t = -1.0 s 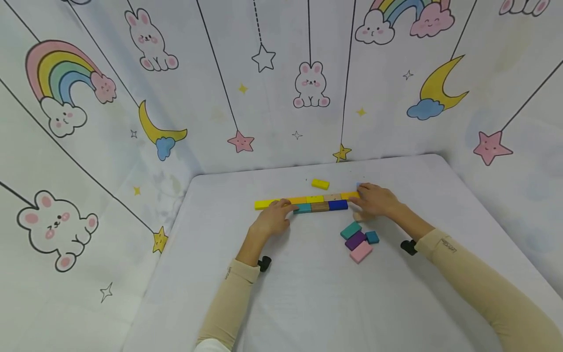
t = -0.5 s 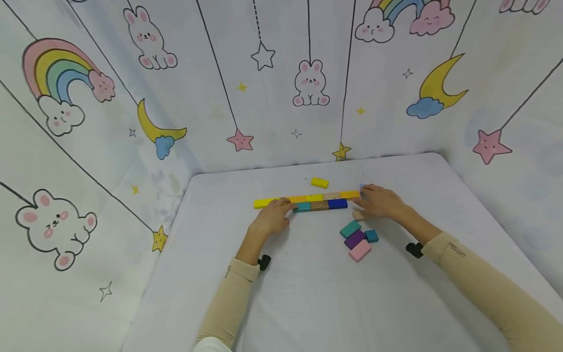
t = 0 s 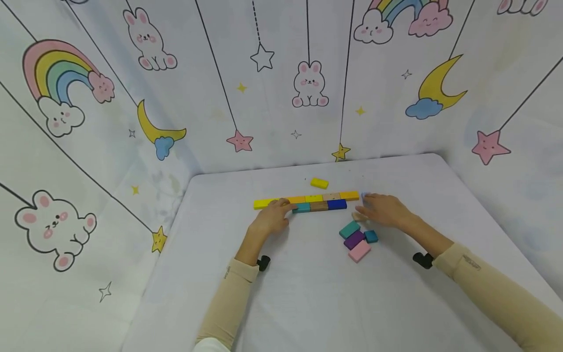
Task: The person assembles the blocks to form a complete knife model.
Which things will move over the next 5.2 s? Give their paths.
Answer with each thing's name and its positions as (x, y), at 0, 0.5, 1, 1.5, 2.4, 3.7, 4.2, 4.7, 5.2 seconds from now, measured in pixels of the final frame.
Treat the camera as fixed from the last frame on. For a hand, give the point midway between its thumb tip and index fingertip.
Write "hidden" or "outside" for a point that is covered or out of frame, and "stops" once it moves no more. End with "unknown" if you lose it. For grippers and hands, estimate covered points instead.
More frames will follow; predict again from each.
small light blue block: (364, 196) (364, 200) (361, 202) (357, 203) (351, 203) stops
right hand: (363, 204) (361, 210) (359, 212) (356, 213) (349, 213) (355, 215) (367, 220) (366, 225) (356, 226)

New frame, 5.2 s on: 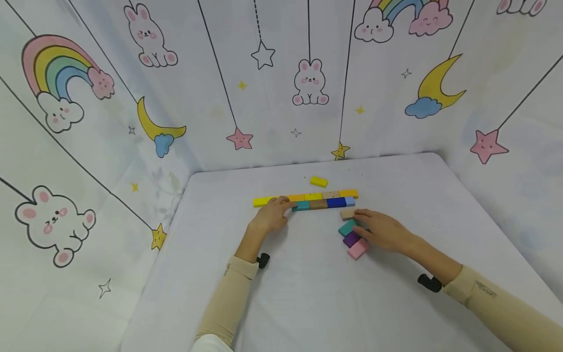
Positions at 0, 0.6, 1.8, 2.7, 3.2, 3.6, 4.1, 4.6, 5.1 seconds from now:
pale natural wood block: (348, 214) (335, 217) (314, 218) (303, 216) stops
right hand: (356, 224) (343, 228) (318, 231) (307, 227) (304, 227) (302, 226) (302, 227) (305, 225) (325, 223)

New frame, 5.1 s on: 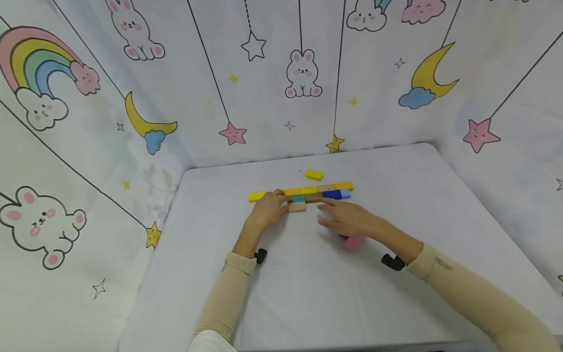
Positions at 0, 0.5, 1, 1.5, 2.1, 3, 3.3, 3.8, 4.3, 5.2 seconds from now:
teal rectangular block: (347, 216) (347, 216) (343, 220) (343, 219) (342, 219) (337, 217) (333, 215) (328, 210) (323, 208) (317, 206)
right hand: (320, 216) (341, 219) (348, 230) (349, 235) (348, 234) (341, 230) (338, 228) (331, 225) (324, 223) (318, 221)

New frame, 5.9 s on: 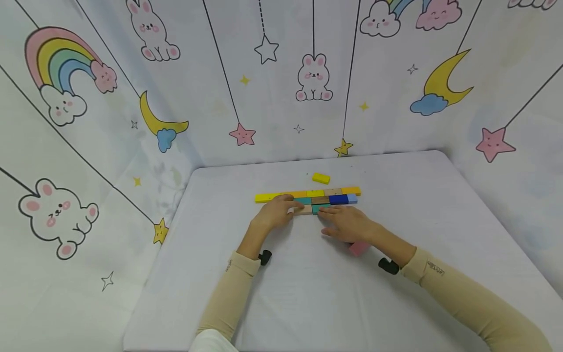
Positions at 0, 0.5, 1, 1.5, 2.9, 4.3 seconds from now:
right hand: (322, 224) (322, 223) (321, 222) (320, 208) (315, 190) (312, 185)

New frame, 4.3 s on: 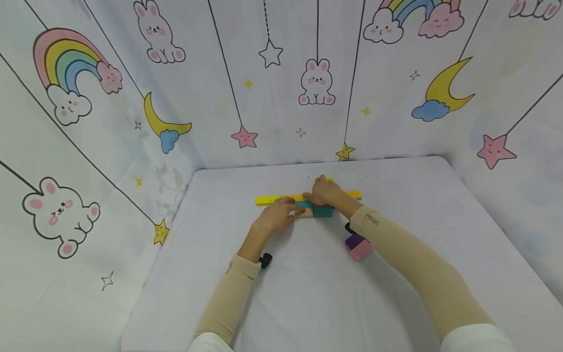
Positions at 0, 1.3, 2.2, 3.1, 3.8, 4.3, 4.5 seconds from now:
yellow rectangular block: (327, 180) (339, 178) (354, 178) (361, 181) (366, 185) (368, 188) (369, 190)
right hand: (314, 188) (335, 187) (351, 184) (361, 187) (366, 191) (369, 195) (369, 197)

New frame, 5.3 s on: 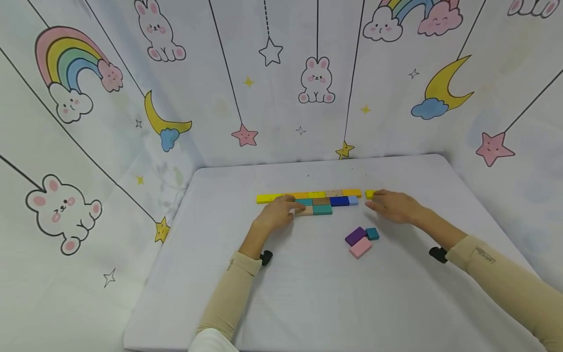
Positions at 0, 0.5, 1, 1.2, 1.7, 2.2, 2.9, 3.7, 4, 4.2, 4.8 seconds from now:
yellow rectangular block: (371, 194) (371, 198) (369, 203) (367, 205) (365, 208) (360, 210) (353, 210) (346, 210) (343, 210) stops
right hand: (373, 202) (372, 207) (370, 211) (368, 213) (367, 218) (364, 221) unknown

